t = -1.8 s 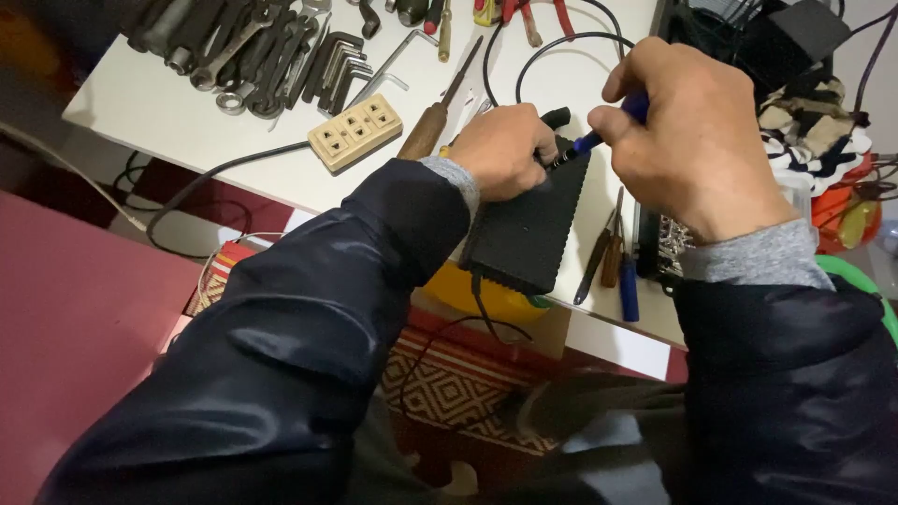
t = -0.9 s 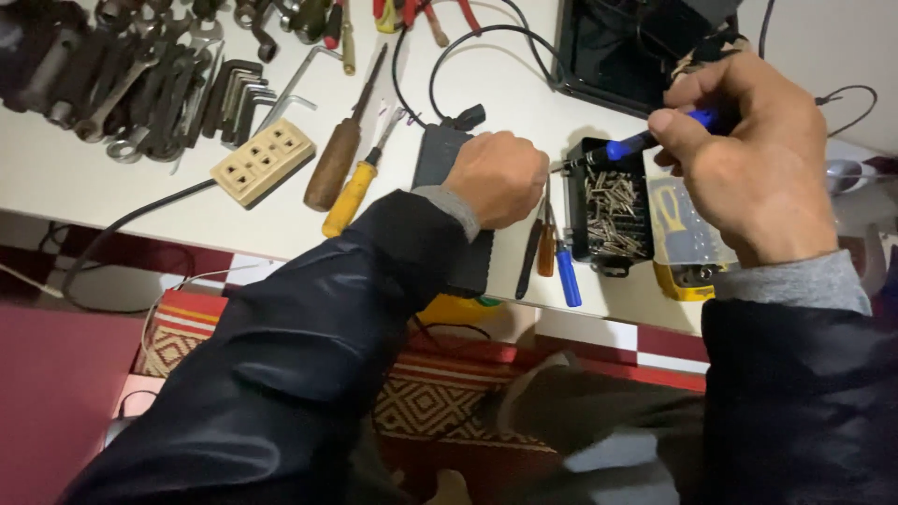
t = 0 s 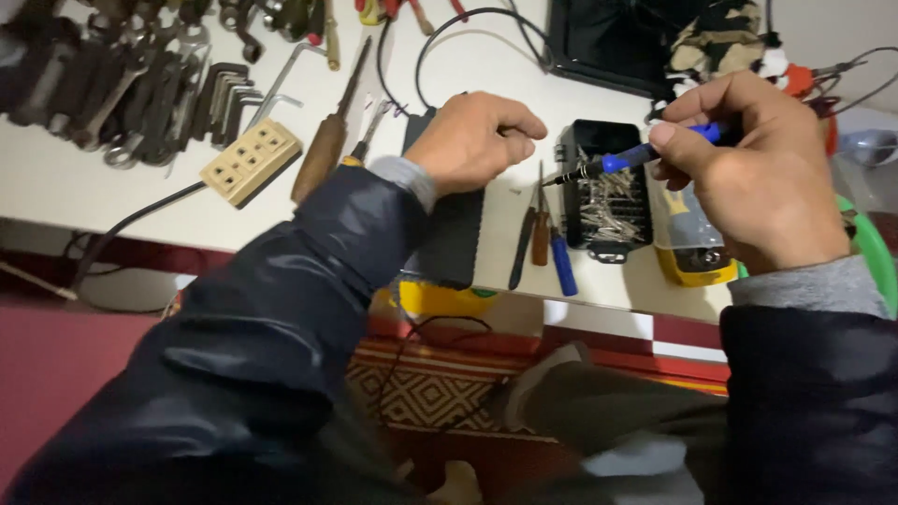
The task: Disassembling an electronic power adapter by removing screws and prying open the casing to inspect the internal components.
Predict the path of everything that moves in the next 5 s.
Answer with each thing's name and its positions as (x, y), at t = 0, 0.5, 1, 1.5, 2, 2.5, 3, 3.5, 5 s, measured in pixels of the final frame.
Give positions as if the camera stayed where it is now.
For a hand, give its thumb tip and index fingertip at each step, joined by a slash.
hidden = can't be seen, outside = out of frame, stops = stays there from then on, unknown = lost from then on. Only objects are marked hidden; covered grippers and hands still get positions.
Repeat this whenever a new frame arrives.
blue precision screwdriver: (640, 154) (521, 167) (485, 174) (458, 195) (434, 205) (431, 188) (434, 162) (423, 157) (442, 155)
black power adapter base with circuit board and cords: (446, 203) (446, 203) (446, 203) (446, 203) (446, 203) (446, 203) (446, 203) (446, 203) (414, 185)
black ribbed adapter cover: (446, 210) (446, 210) (446, 210) (446, 210) (446, 210) (446, 210) (446, 210) (446, 210) (413, 194)
left hand: (524, 148)/(536, 132) (463, 210)/(480, 193) (439, 210)/(457, 193) (429, 220)/(440, 213) (411, 228)/(444, 206) (446, 211)/(454, 201) (451, 211)/(453, 182) (446, 205)/(453, 181) (384, 218)/(371, 217)
right hand: (665, 137)/(673, 124) (535, 145)/(540, 134) (490, 156)/(496, 147) (459, 182)/(450, 162) (435, 180)/(434, 151) (425, 156)/(440, 136) (432, 169)/(427, 145) (393, 146)/(428, 139) (426, 167)/(444, 103)

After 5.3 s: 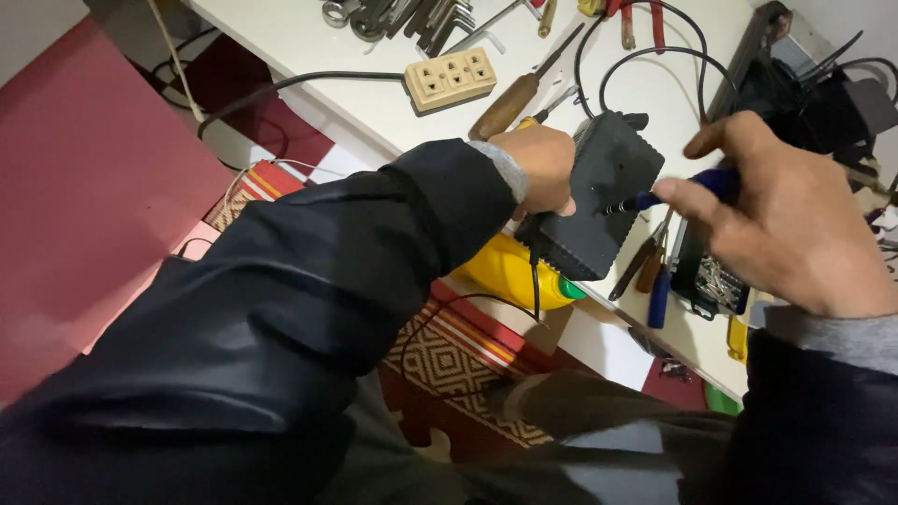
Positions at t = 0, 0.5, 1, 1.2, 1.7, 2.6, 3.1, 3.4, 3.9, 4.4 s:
blue precision screwdriver: (671, 194) (676, 200) (683, 213) (681, 209) (689, 212) (685, 211) (685, 213) (684, 212) (687, 218) (687, 222)
right hand: (667, 189)/(703, 154) (701, 213)/(696, 177) (694, 185)/(726, 182) (711, 222)/(708, 191) (666, 209)/(709, 165) (669, 219)/(698, 182) (708, 228)/(695, 195) (700, 226)/(698, 196) (710, 224)/(698, 198) (709, 219)/(704, 204)

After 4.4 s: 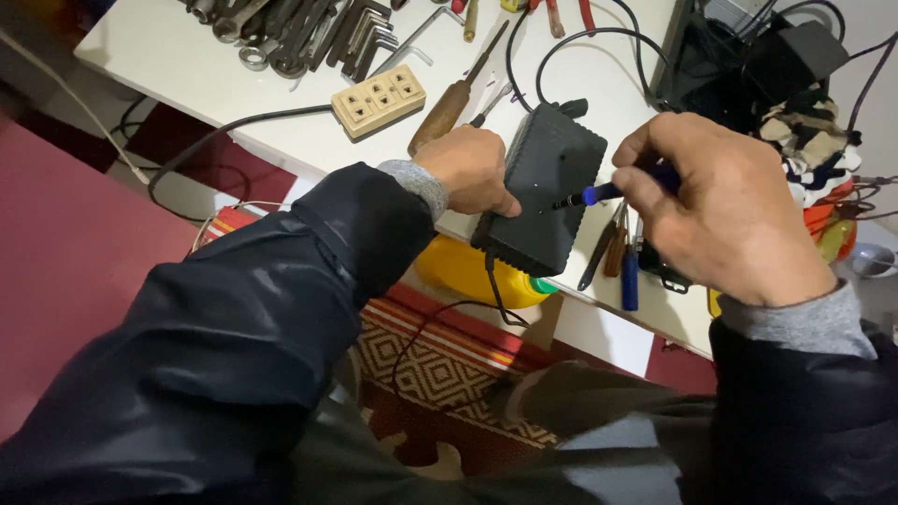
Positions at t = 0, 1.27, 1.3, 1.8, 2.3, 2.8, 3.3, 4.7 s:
blue precision screwdriver: (615, 189) (666, 200) (669, 200) (717, 220) (739, 238) (751, 255) (748, 267) (611, 226)
left hand: (510, 212)/(482, 199) (539, 211)/(536, 207) (540, 210)/(535, 208) (541, 213)/(528, 206) (549, 210)/(525, 197) (612, 220)/(600, 212) (607, 212)/(596, 214) (520, 273)/(474, 220)
right hand: (636, 183)/(628, 169) (692, 197)/(691, 182) (698, 198)/(696, 183) (758, 217)/(762, 200) (781, 235)/(785, 218) (792, 256)/(795, 241) (768, 275)/(778, 265) (565, 250)/(587, 214)

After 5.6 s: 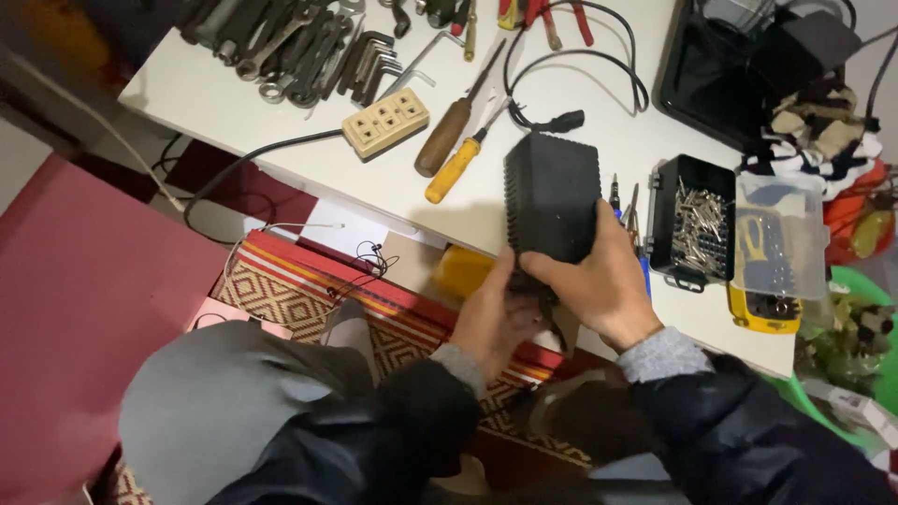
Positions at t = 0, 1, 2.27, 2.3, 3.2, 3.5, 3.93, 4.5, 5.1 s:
black power adapter base with circuit board and cords: (558, 208) (566, 225) (555, 238) (555, 238) (549, 234) (555, 236) (550, 230) (539, 223) (586, 220)
black ribbed adapter cover: (530, 210) (517, 236) (521, 239) (521, 239) (550, 241) (572, 240) (579, 243) (567, 235) (611, 234)
left hand: (504, 242)/(528, 269) (503, 230)/(560, 257) (505, 240)/(557, 262) (502, 239)/(558, 261) (487, 236)/(507, 257) (495, 241)/(509, 258) (489, 229)/(515, 262) (483, 230)/(508, 259) (522, 210)/(537, 243)
right hand: (533, 260)/(572, 216) (528, 280)/(601, 228) (514, 291)/(599, 234) (512, 290)/(600, 236) (564, 274)/(596, 243) (564, 277)/(603, 247) (603, 262)/(567, 250) (584, 257)/(552, 243) (632, 238)/(588, 243)

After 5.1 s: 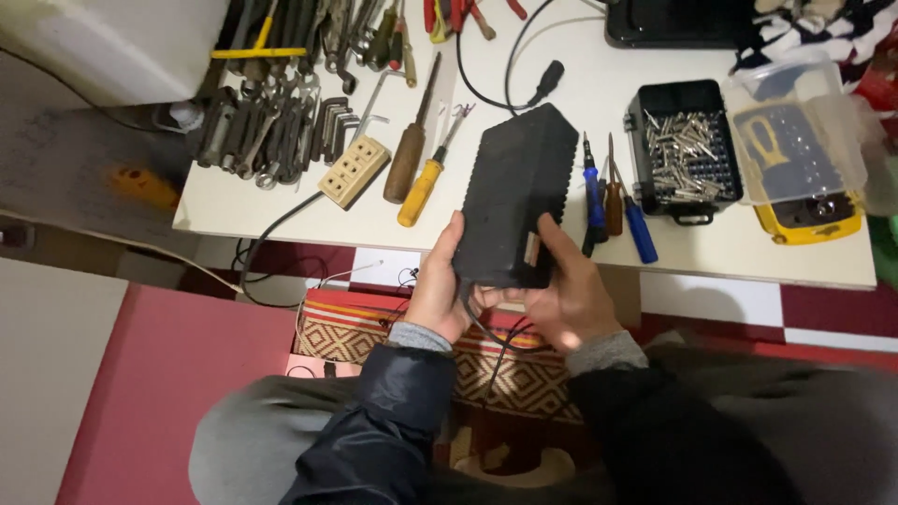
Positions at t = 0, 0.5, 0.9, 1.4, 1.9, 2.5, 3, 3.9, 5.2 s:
black power adapter base with circuit board and cords: (509, 196) (522, 171) (516, 168) (519, 177) (503, 185) (500, 193) (496, 193) (495, 194) (519, 185)
black ribbed adapter cover: (530, 202) (534, 177) (518, 176) (539, 179) (526, 185) (522, 192) (520, 192) (519, 193) (520, 174)
left hand: (453, 209)/(491, 231) (450, 187)/(482, 209) (441, 189)/(461, 208) (470, 196)/(471, 201) (502, 192)/(507, 213) (502, 197)/(502, 217) (497, 191)/(497, 221) (503, 183)/(498, 215) (480, 164)/(478, 187)
right hand: (538, 202)/(508, 220) (560, 186)/(528, 177) (574, 202)/(528, 182) (552, 191)/(542, 179) (472, 211)/(541, 165) (478, 216)/(541, 171) (487, 239)/(535, 188) (499, 230)/(532, 189) (477, 233)/(557, 178)

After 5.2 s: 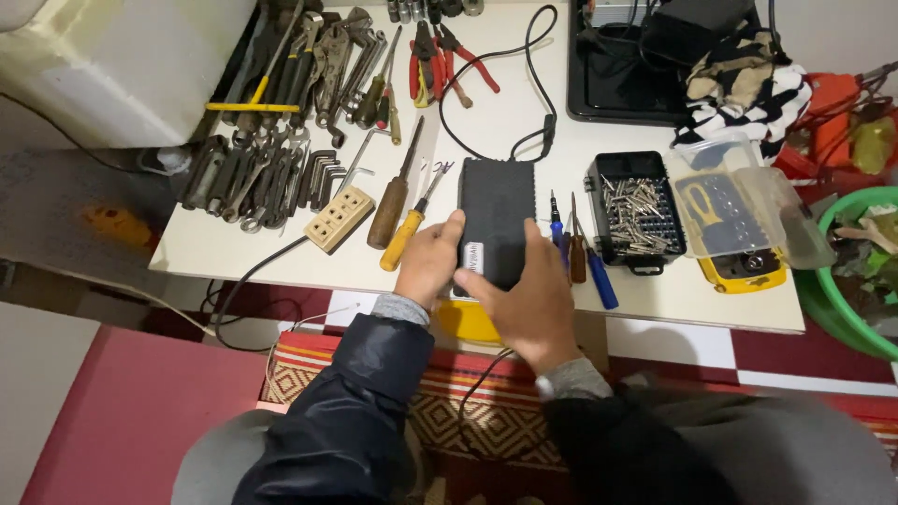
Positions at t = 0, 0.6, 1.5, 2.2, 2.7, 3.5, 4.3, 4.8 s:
black power adapter base with circuit board and cords: (494, 231) (487, 229) (481, 230) (487, 234) (484, 238) (487, 241) (489, 278) (489, 278)
black ribbed adapter cover: (495, 222) (484, 219) (406, 190) (394, 193) (404, 197) (409, 203) (452, 229) (431, 213)
left hand: (460, 212)/(457, 233) (523, 234)/(456, 188) (385, 172)/(390, 175) (333, 194)/(359, 184) (338, 191)/(366, 184) (351, 171)/(404, 170) (396, 223)/(425, 213) (394, 224)/(417, 191)
right hand: (459, 272)/(527, 225) (490, 303)/(531, 249) (488, 306)/(524, 255) (492, 308)/(527, 263) (487, 310)/(521, 265) (476, 309)/(514, 264) (511, 240)/(524, 211) (528, 237)/(534, 219)

